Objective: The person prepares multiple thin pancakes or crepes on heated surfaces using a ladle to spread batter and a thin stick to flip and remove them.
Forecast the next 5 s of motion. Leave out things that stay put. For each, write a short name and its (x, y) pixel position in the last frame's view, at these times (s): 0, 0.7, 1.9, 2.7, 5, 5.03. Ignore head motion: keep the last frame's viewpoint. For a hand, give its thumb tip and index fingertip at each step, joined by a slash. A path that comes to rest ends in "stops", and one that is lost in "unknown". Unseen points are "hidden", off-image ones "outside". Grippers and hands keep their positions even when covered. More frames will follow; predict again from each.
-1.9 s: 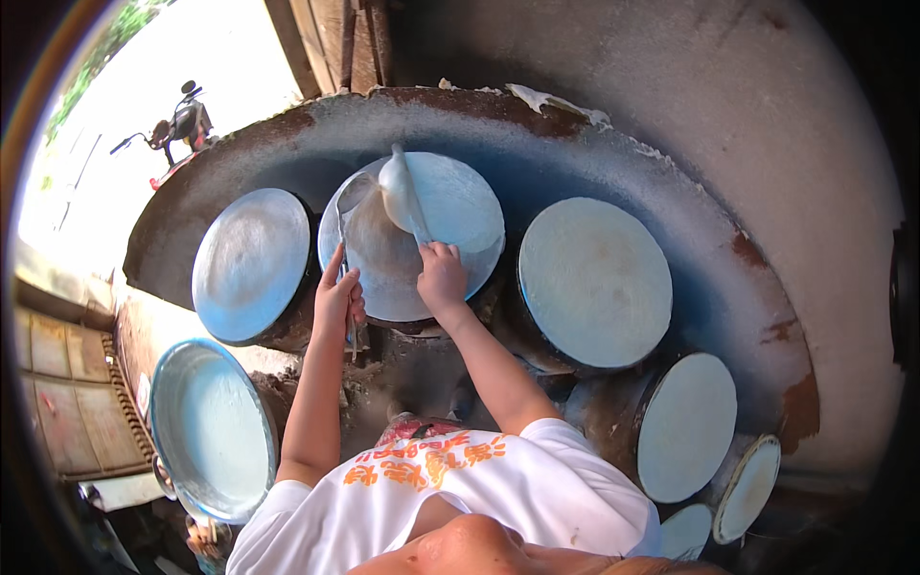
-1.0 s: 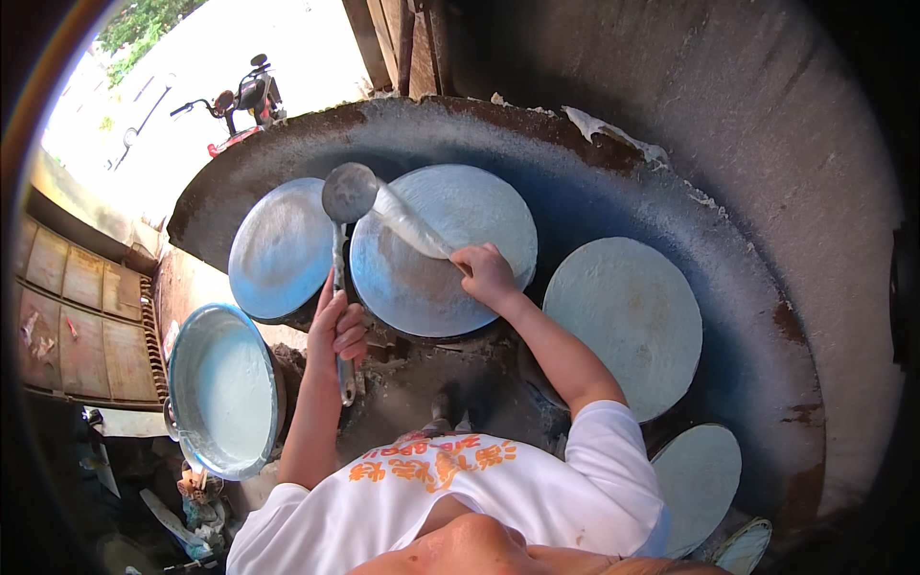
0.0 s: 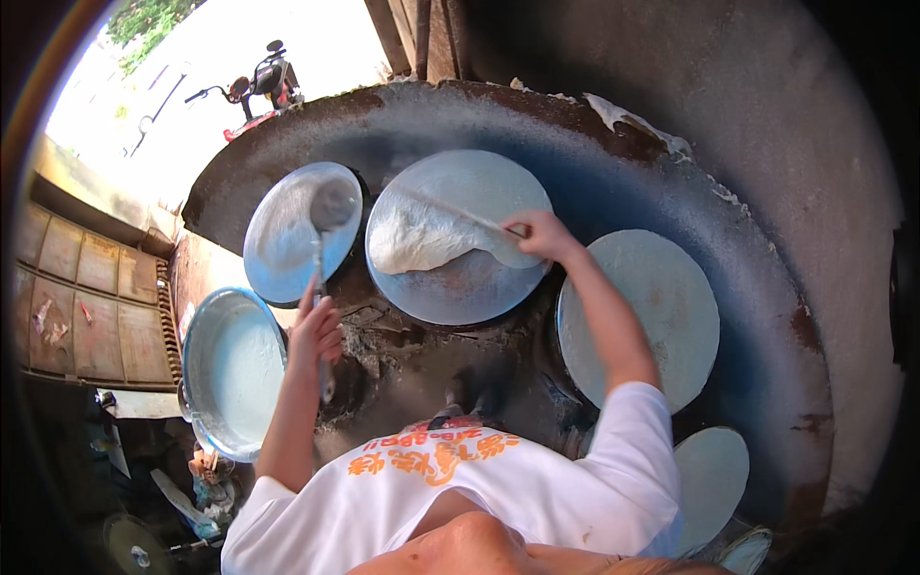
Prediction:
metal ladle: (319, 266) (302, 275) (318, 299) (408, 280) (265, 223) (258, 222)
flat wooden spreading stick: (463, 214) (425, 280) (437, 301) (522, 310) (301, 216) (305, 212)
left hand: (323, 302)/(319, 277) (295, 312)/(305, 292) (309, 335)/(323, 301) (403, 284)/(385, 298) (269, 246)/(267, 224) (264, 249)/(263, 228)
right hand: (523, 265)/(510, 253) (438, 350)/(444, 329) (448, 358)/(454, 340) (528, 368)/(535, 354) (319, 270)/(316, 255) (324, 270)/(321, 255)

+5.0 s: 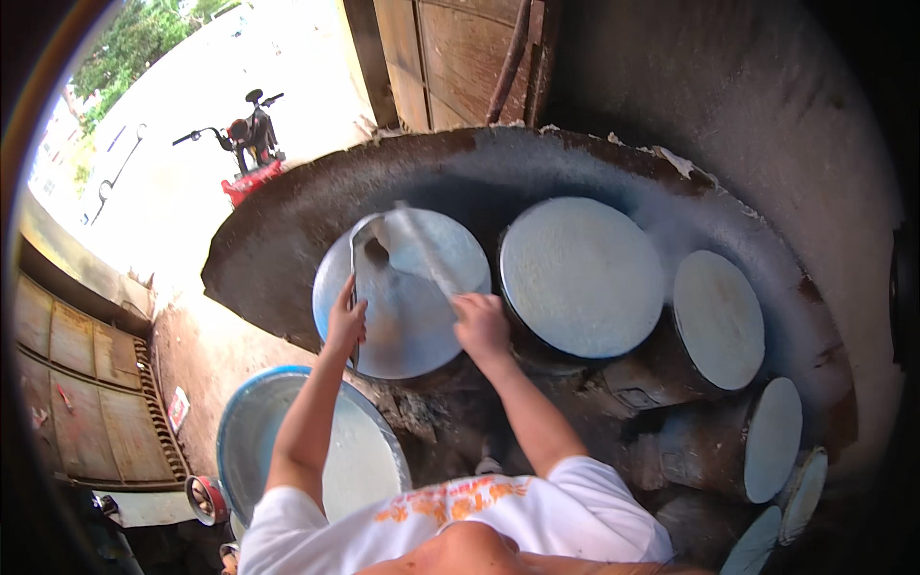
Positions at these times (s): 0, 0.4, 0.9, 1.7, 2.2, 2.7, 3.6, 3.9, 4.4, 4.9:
metal ladle: (352, 269) (325, 306) (320, 328) (303, 333) (307, 326) (376, 387) (256, 430) (262, 431) (372, 353) (411, 321)
flat wooden spreading stick: (431, 256) (452, 260) (384, 286) (388, 296) (387, 270) (434, 323) (423, 368) (419, 404) (481, 377) (470, 326)
left hand: (367, 303)/(355, 278) (323, 318)/(324, 345) (331, 350)/(325, 327) (349, 357)/(312, 350) (344, 357)/(310, 343) (412, 411)/(379, 398) (286, 474)/(263, 432) (305, 472)/(275, 431) (401, 399)/(370, 359) (413, 335)/(409, 319)
right hand: (465, 321)/(457, 305) (476, 308)/(464, 292) (448, 300)/(432, 295) (453, 290)/(438, 288) (466, 275)/(448, 274) (495, 337)/(480, 330) (422, 397)/(425, 386) (440, 430)/(436, 413) (500, 400)/(490, 388) (509, 364)/(507, 346)

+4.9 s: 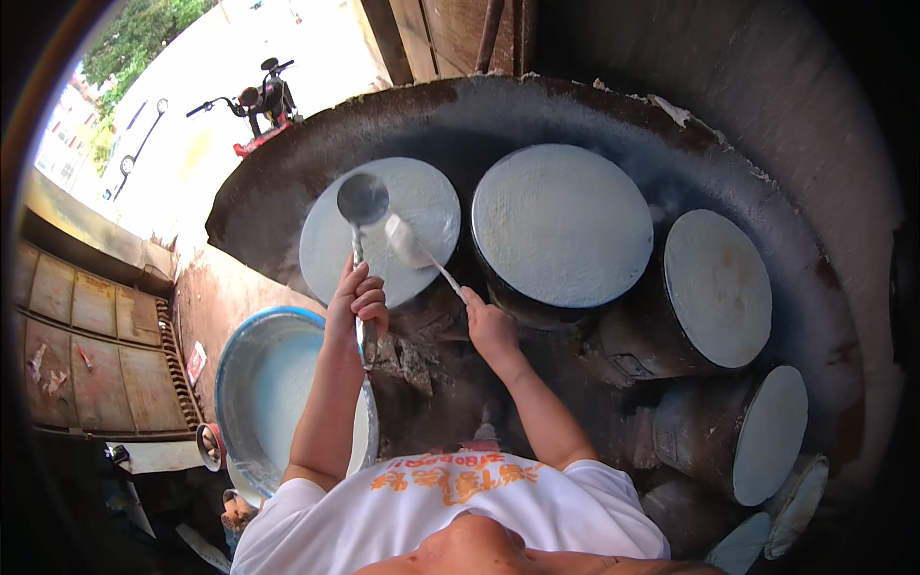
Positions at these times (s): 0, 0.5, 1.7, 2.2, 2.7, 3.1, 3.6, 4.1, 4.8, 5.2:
metal ladle: (358, 252) (381, 284) hidden hidden hidden hidden hidden hidden hidden hidden
flat wooden spreading stick: (436, 264) (439, 303) (766, 219) (752, 201) (792, 183) (855, 274) (824, 442) (815, 434) (823, 467) (826, 516)
thin round pancake: (717, 287) (717, 287) (717, 287) (720, 291) (757, 280) (812, 302) (763, 429) (763, 435) (798, 470) (813, 474)
thin round pancake: (769, 434) (769, 434) (769, 434) (769, 434) (769, 434) (769, 434) hidden hidden (770, 465) (812, 477)
left hand: (359, 264)/(357, 251) (388, 280)/(387, 295) (499, 243)/(493, 220) (684, 211)/(688, 200) (705, 189)/(701, 191) (768, 188)/(763, 183) (806, 382)/(805, 375) (799, 387)/(798, 382) (809, 437)/(816, 440) (859, 444)/(859, 437)
right hand: (474, 305)/(474, 286) (465, 341)/(464, 326) (763, 285)/(769, 287) (771, 276)/(775, 274) (802, 283)/(807, 282) (824, 348)/(829, 347) (785, 479)/(784, 482) (779, 475)/(780, 478) (775, 506)/(784, 497) (796, 528)/(796, 533)

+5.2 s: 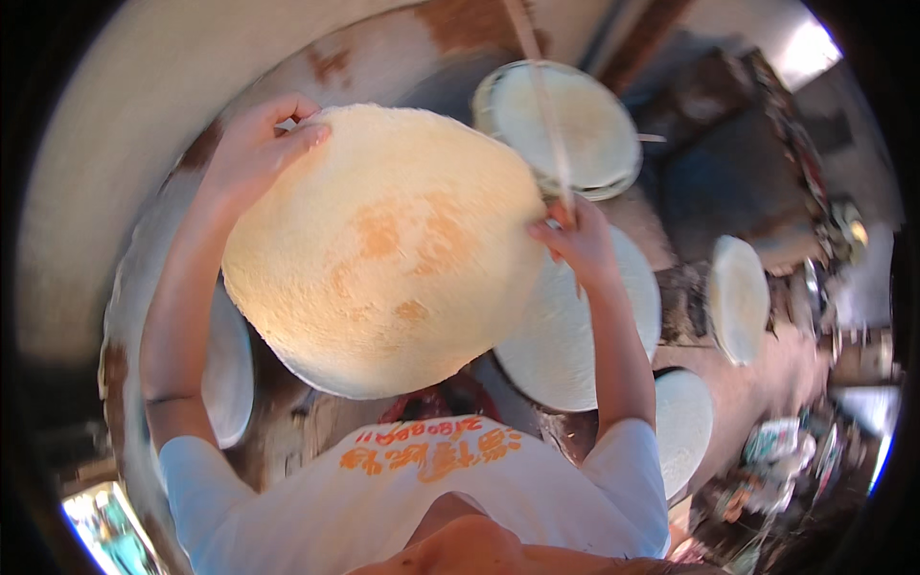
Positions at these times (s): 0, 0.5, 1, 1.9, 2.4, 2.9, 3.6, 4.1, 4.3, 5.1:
flat wooden spreading stick: (549, 122) (656, 126) (637, 176) (678, 397) (629, 391) (157, 415) (144, 432) (135, 500) (149, 532) (164, 554)
thin round pancake: (385, 250) (568, 118) (559, 129) stops
thin round pancake: (385, 259) (570, 122) hidden hidden hidden hidden hidden hidden hidden hidden
dark wiping cloth: hidden hidden hidden (644, 496) (665, 490) (453, 255) (323, 357) (239, 343) (215, 273) (231, 442)
left hand: (317, 129)/(307, 132) (512, 146)/(517, 145) (522, 221)/(529, 195) (627, 446)/(635, 430) (586, 495)/(594, 475) (285, 469)/(283, 450) (252, 451)/(248, 435) (217, 508)/(216, 500) (213, 528)/(210, 522) (206, 534)/(201, 526)
right hand: (534, 225)/(550, 217) (620, 163)/(624, 165) (591, 223)/(582, 215) (650, 508)/(646, 511) (662, 504)/(672, 486) (464, 259)/(464, 240) (352, 374)/(343, 380) (250, 341)/(234, 324) (219, 282)/(211, 267) (245, 442)/(240, 450)

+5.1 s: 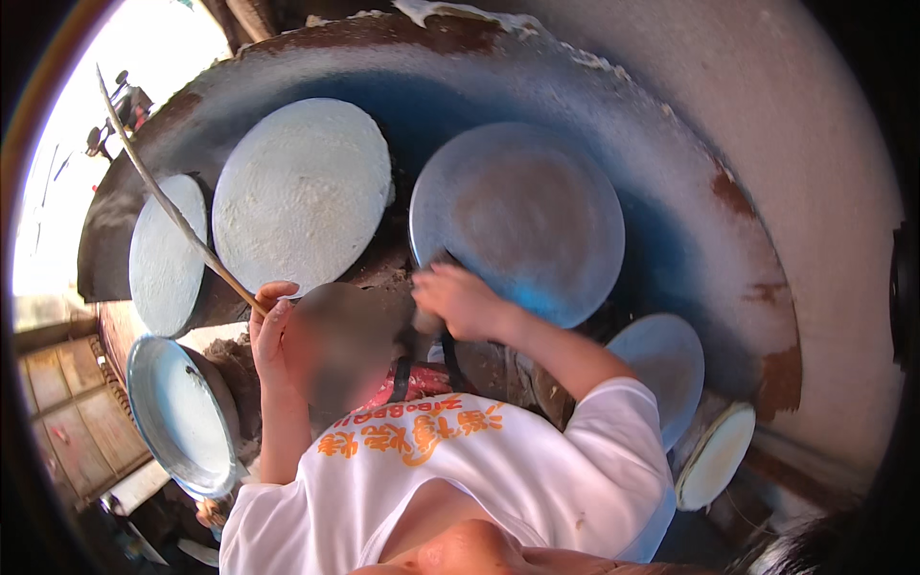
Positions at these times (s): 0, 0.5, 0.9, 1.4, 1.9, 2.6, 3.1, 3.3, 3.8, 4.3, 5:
metal ladle: hidden hidden hidden hidden (198, 475) (189, 412) (171, 399) (160, 405) (72, 472) (118, 486) (114, 478)
flat wooden spreading stick: (170, 210) (272, 182) (541, 530) outside (481, 487) (171, 383) (199, 383) (202, 395) (94, 444) (156, 439) (178, 428)
dark wiping cloth: (434, 280) (427, 323) outside outside hidden hidden hidden hidden hidden hidden hidden
left hand: (276, 299)/(285, 284) (311, 335)/(325, 327) (458, 524)/(472, 523) outside (391, 524)/(390, 506) (226, 401)/(210, 397) (212, 382)/(210, 379) (196, 380)/(195, 376) (81, 475)/(94, 487) (134, 470)/(142, 486) (138, 463)/(133, 448)
right hand: (447, 308)/(430, 299) (425, 332)/(438, 317) outside outside (410, 524)/(407, 514) (203, 381)/(198, 375) (222, 397)/(216, 384) (220, 407)/(214, 393) (111, 457)/(98, 439) (175, 454)/(170, 441) (222, 473)/(209, 457)

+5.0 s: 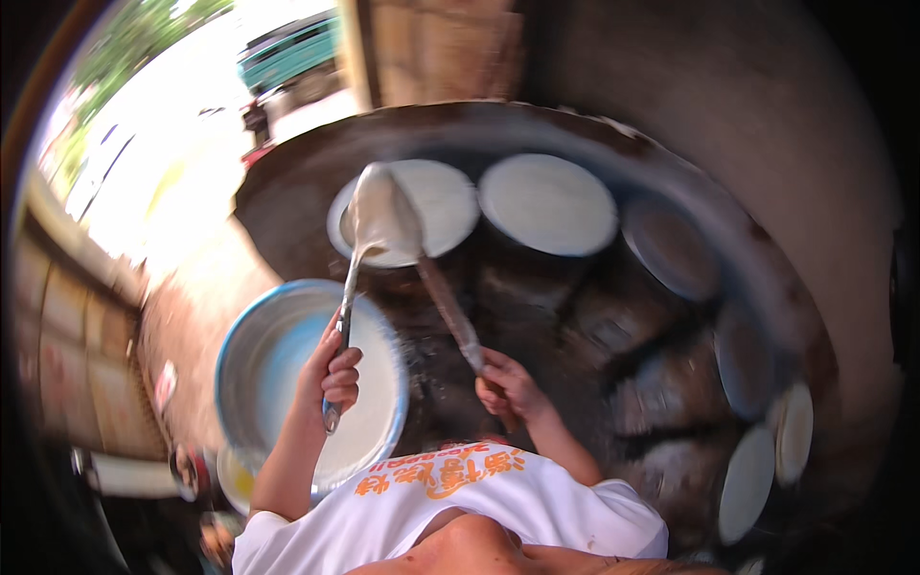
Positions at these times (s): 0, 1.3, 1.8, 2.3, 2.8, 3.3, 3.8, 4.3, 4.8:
metal ladle: (351, 287) (804, 399) (796, 355) (786, 334) (776, 323) (783, 335) (796, 332) (774, 327) (759, 347)
flat wooden spreading stick: (448, 309) (749, 422) (756, 406) (766, 382) (755, 378) (755, 359) (751, 344) (746, 353) (756, 355)
left hand: (333, 338)/(342, 316) (768, 379)/(764, 376) (760, 349)/(763, 348) (746, 341)/(751, 330) (726, 332)/(734, 321) (739, 341)/(736, 325) (756, 339)/(751, 322) (732, 351)/(727, 324) (711, 365)/(711, 340)
right hand: (487, 371)/(470, 355) (717, 426)/(726, 427) (723, 422)/(735, 417) (737, 410)/(746, 402) (735, 405)/(744, 396) (740, 393)/(747, 379) (748, 383)/(750, 371) (749, 393)/(749, 382) (755, 403)/(755, 391)

